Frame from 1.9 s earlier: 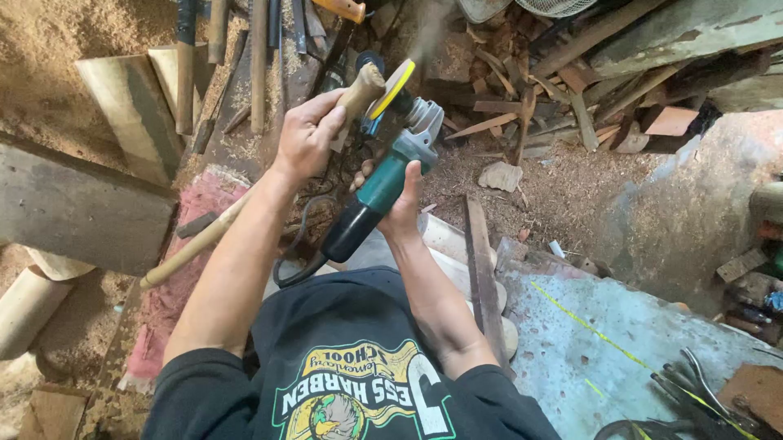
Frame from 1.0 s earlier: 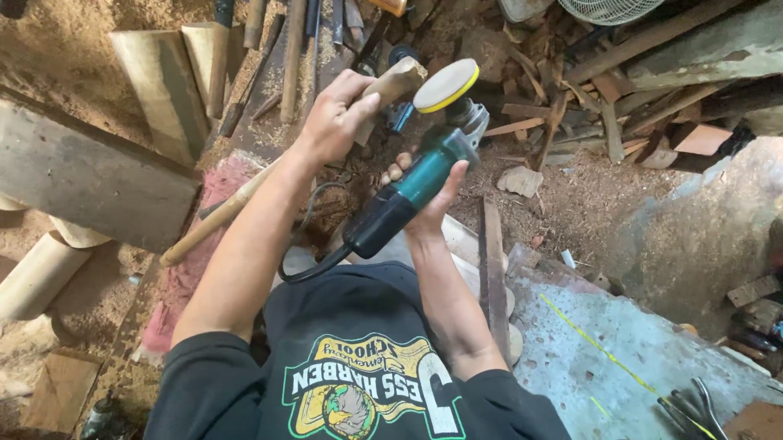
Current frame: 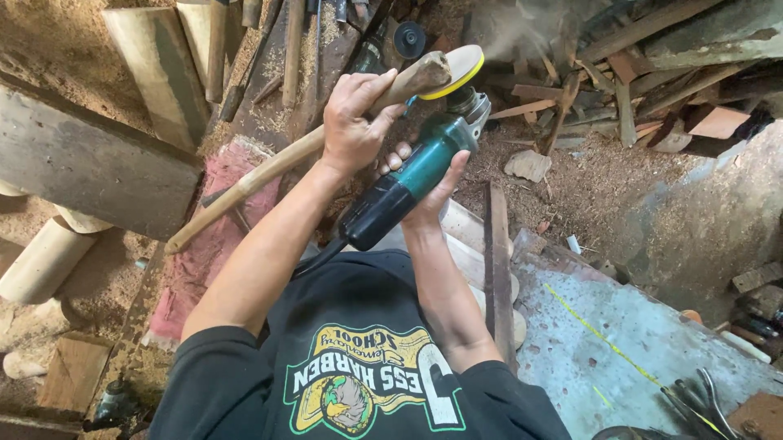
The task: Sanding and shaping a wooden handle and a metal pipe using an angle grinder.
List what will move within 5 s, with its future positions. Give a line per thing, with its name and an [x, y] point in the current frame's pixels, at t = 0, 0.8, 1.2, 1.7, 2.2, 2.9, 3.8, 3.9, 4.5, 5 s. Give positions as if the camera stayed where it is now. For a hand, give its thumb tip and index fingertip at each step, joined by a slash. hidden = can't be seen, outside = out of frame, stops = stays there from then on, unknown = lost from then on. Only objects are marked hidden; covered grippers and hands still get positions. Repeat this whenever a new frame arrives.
teal angle grinder with yellow sanding disc: [422, 167] [421, 171] [426, 174] [432, 175] [427, 178] [426, 178] [426, 181] [426, 181] [425, 187] [470, 190]
long wooden handle: [300, 149] [302, 153] [301, 157] [305, 156] [303, 158] [302, 165] [293, 167] [293, 168] [293, 172] [287, 181]
left hand: [402, 108]/[393, 72] [399, 108]/[397, 84] [393, 108]/[381, 82] [385, 97]/[387, 109] [397, 118]/[394, 84] [393, 124]/[390, 92] [381, 125]/[382, 89] [381, 126]/[382, 91] [378, 126]/[370, 89] [402, 151]/[405, 108]
right hand: [472, 156]/[418, 138] [471, 160]/[412, 153] [478, 162]/[425, 147] [485, 163]/[428, 145] [482, 165]/[426, 147] [477, 164]/[423, 153] [472, 162]/[421, 154] [472, 163]/[420, 154] [469, 171]/[421, 162] [510, 171]/[460, 162]

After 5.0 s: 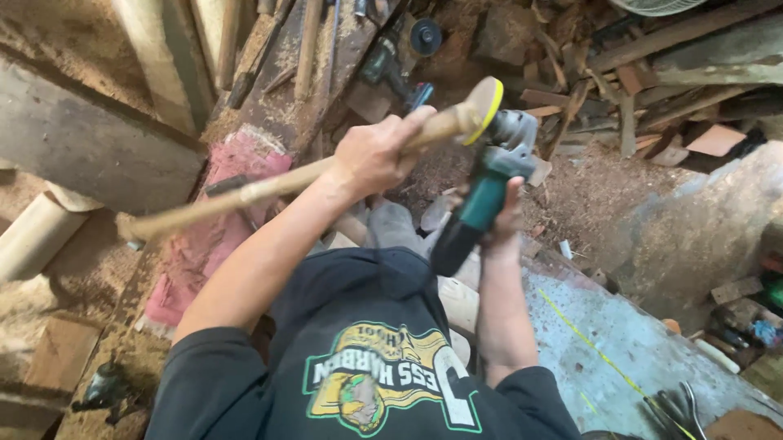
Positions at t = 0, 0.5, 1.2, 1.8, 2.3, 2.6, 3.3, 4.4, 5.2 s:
teal angle grinder with yellow sanding disc: [485, 198] [499, 204] [437, 146] [430, 134] [427, 133] [423, 127] stops
long wooden handle: [300, 178] [196, 94] [268, 81] [276, 69] [280, 62] [284, 63] [278, 68] stops
left hand: [420, 154]/[428, 110] [343, 129]/[348, 116] [355, 103]/[352, 92] [362, 91]/[358, 77] [334, 57]/[326, 58] [331, 63]/[328, 60] [331, 71]/[327, 66] stops
right hand: [528, 183]/[476, 167] [509, 181]/[489, 189] [444, 121]/[425, 139] [435, 109]/[418, 128] [434, 111]/[412, 131] [433, 102]/[409, 122] [424, 102]/[409, 123] stops

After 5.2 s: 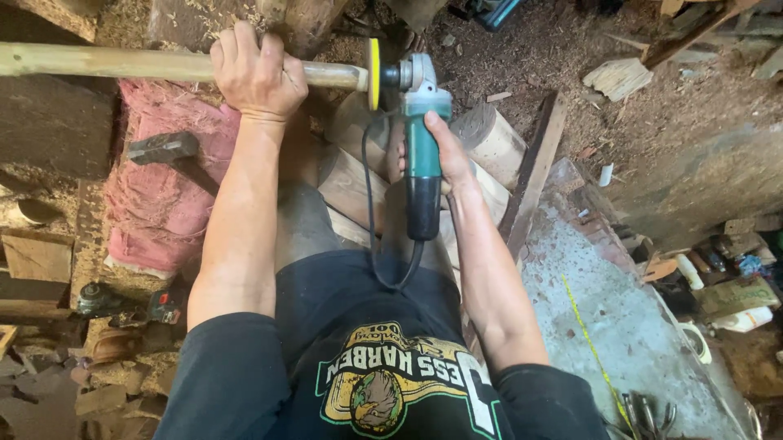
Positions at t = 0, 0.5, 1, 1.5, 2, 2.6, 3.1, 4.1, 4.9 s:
teal angle grinder with yellow sanding disc: [423, 149] [415, 157] [440, 133] [449, 132] [443, 118] [437, 123] stops
long wooden handle: [181, 66] [188, 66] [202, 28] [228, 1] [225, 20] [230, 26] stops
left hand: [282, 58]/[271, 53] [287, 59]/[276, 51] [304, 40]/[277, 13] outside [304, 25]/[285, 17] [315, 38]/[297, 18] [314, 45]/[295, 25] [315, 42]/[297, 21] [316, 39]/[297, 19]
right hand: [433, 115]/[409, 132] [421, 121]/[398, 144] [452, 97]/[425, 117] [462, 95]/[431, 113] [457, 78]/[423, 100] [449, 83]/[418, 103] stops

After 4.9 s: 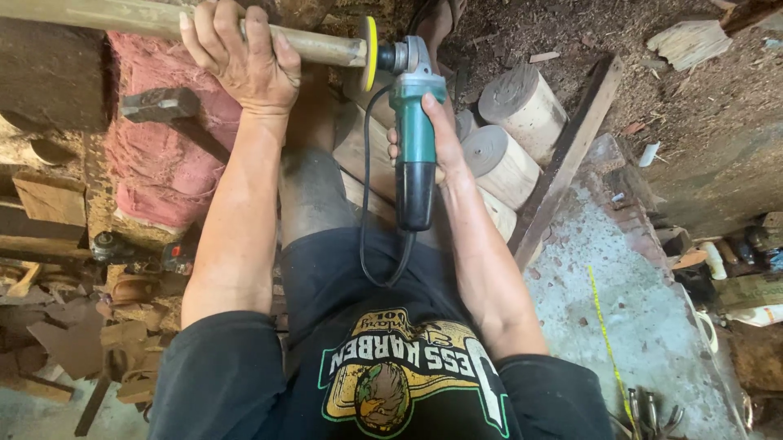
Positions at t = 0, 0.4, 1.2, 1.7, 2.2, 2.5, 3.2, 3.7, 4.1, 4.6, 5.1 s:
teal angle grinder with yellow sanding disc: [417, 134] [415, 134] [412, 145] [424, 129] [454, 144] [436, 143] [428, 133] [433, 140] stops
long wooden handle: [169, 20] [170, 19] [169, 26] [169, 19] [146, 23] [152, 27] [173, 50] [173, 60] [171, 62] stops
left hand: [279, 34]/[257, 8] [279, 34]/[256, 1] [275, 41]/outside [286, 53]/[253, 8] [250, 68]/[217, 33] [274, 40]/[251, 6] [289, 68]/[268, 30] [289, 70]/[265, 36] [285, 72]/[263, 38] [287, 73]/[272, 39] [277, 68]/[275, 41]
right hand: [432, 95]/[400, 106] [430, 90]/[395, 101] [428, 106]/[394, 119] [441, 89]/[409, 104] [477, 105]/[438, 119] [456, 103]/[418, 121] [443, 93]/[413, 114] [443, 99]/[417, 115] [446, 96]/[417, 113] [446, 94]/[417, 111] [444, 102]/[416, 115]

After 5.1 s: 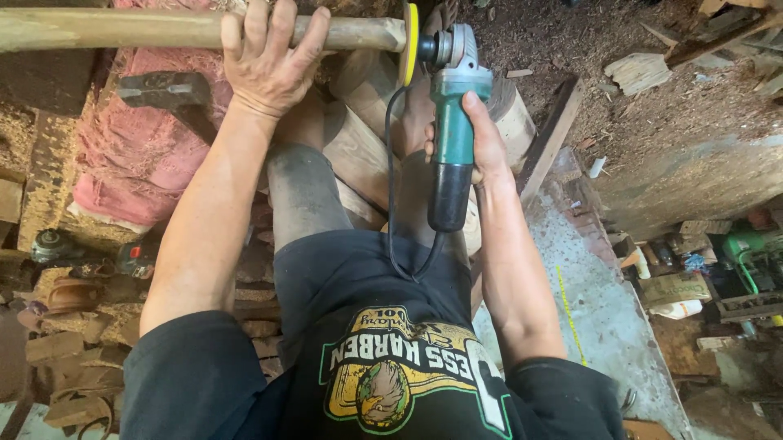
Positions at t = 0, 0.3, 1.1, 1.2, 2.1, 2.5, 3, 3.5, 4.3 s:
teal angle grinder with yellow sanding disc: [455, 132] [465, 151] outside outside outside outside outside outside outside
long wooden handle: [198, 28] [206, 18] outside outside outside outside outside outside outside
left hand: [306, 46]/[317, 15] [326, 58]/[316, 6] outside outside outside outside outside outside outside
right hand: [474, 95]/[438, 107] [491, 119]/[449, 130] outside outside outside/[417, 413] outside/[419, 439] outside/[416, 408] outside/[420, 418] outside/[437, 430]

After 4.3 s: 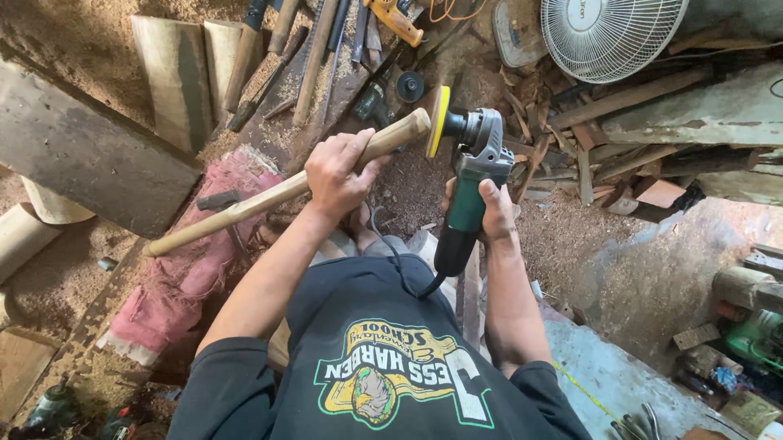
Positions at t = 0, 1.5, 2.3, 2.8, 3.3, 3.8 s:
teal angle grinder with yellow sanding disc: [469, 198] [474, 200] [498, 215] [481, 224] [507, 234] [533, 234]
long wooden handle: [291, 187] [289, 190] [278, 210] [279, 215] [283, 218] [294, 232]
left hand: [387, 159]/[372, 130] [393, 162]/[377, 136] [373, 189]/[352, 163] [369, 202]/[362, 176] [386, 209]/[375, 179] [393, 235]/[385, 203]
right hand: [488, 185]/[463, 171] [486, 191]/[469, 175] [522, 212]/[487, 190] [491, 234]/[468, 205] [500, 251]/[505, 199] [536, 254]/[524, 193]

